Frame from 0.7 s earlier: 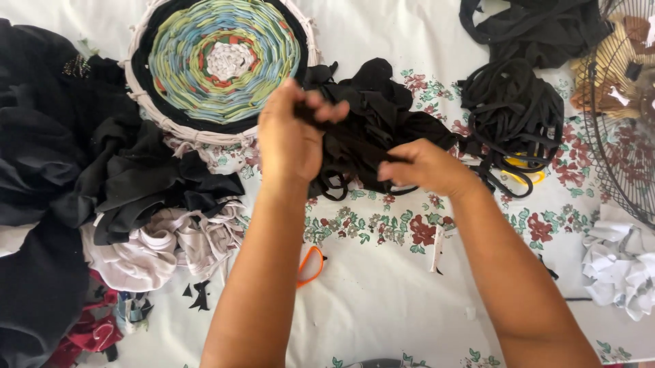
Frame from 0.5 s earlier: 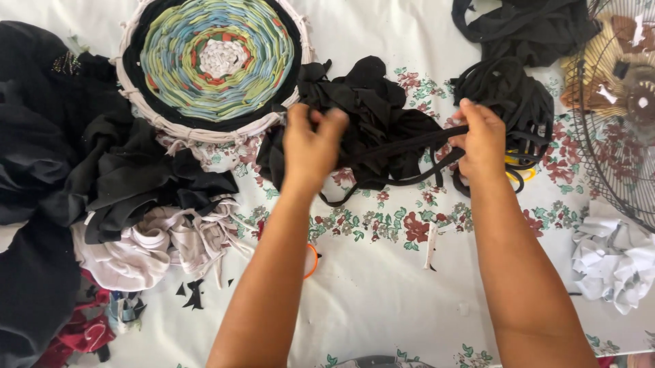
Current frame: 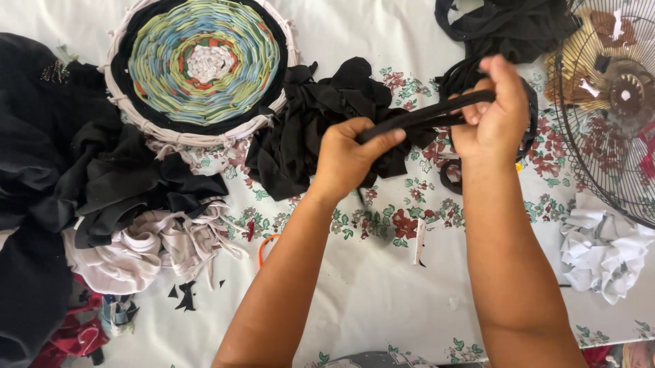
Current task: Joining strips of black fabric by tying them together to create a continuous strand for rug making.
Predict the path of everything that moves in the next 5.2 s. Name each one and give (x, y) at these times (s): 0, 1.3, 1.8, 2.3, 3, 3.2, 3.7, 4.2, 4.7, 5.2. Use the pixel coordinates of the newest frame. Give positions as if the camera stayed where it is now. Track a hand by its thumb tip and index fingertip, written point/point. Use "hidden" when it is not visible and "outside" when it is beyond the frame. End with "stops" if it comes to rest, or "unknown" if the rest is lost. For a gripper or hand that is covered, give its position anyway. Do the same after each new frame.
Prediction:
narrow black fabric strand: (435, 112) (492, 98) hidden hidden hidden hidden hidden hidden hidden hidden
wide black fabric strip: hidden hidden hidden (383, 162) (377, 204) (379, 213) (379, 178) (383, 179) (375, 189) (377, 194)
left hand: (398, 135)/(380, 150) (372, 186)/(371, 161) (356, 182)/(358, 169) (363, 178)/(360, 176) (379, 213)/(366, 186) (364, 201)/(362, 188) (360, 142)/(357, 126) (371, 156)/(371, 139) (369, 162)/(353, 133) (369, 157)/(366, 153)
right hand: (502, 61)/(491, 71) (482, 98)/(509, 75) (427, 126)/(436, 110) (397, 171)/(401, 173) (358, 248)/(366, 243) (395, 186)/(397, 188) (407, 137)/(406, 130) (397, 151)/(395, 145) (380, 159)/(377, 152) (385, 157)/(378, 157)

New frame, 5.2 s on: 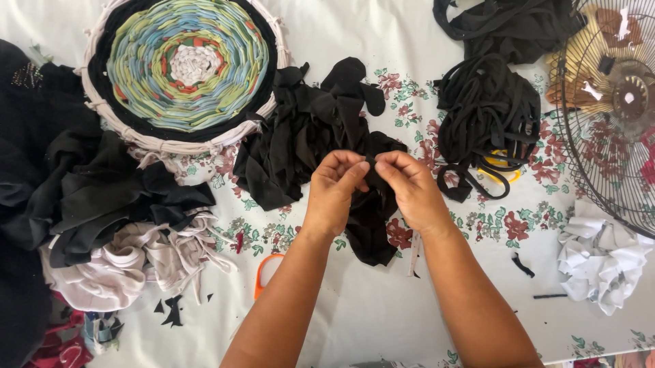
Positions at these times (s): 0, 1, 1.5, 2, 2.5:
left hand: (364, 165)/(361, 160) (353, 173)/(360, 178) (360, 174)/(358, 176) (353, 177)/(362, 176) (306, 149)/(316, 155)
right hand: (381, 164)/(374, 164) (369, 173)/(369, 179) (369, 177)/(368, 183) (370, 177)/(371, 177) (387, 155)/(384, 175)

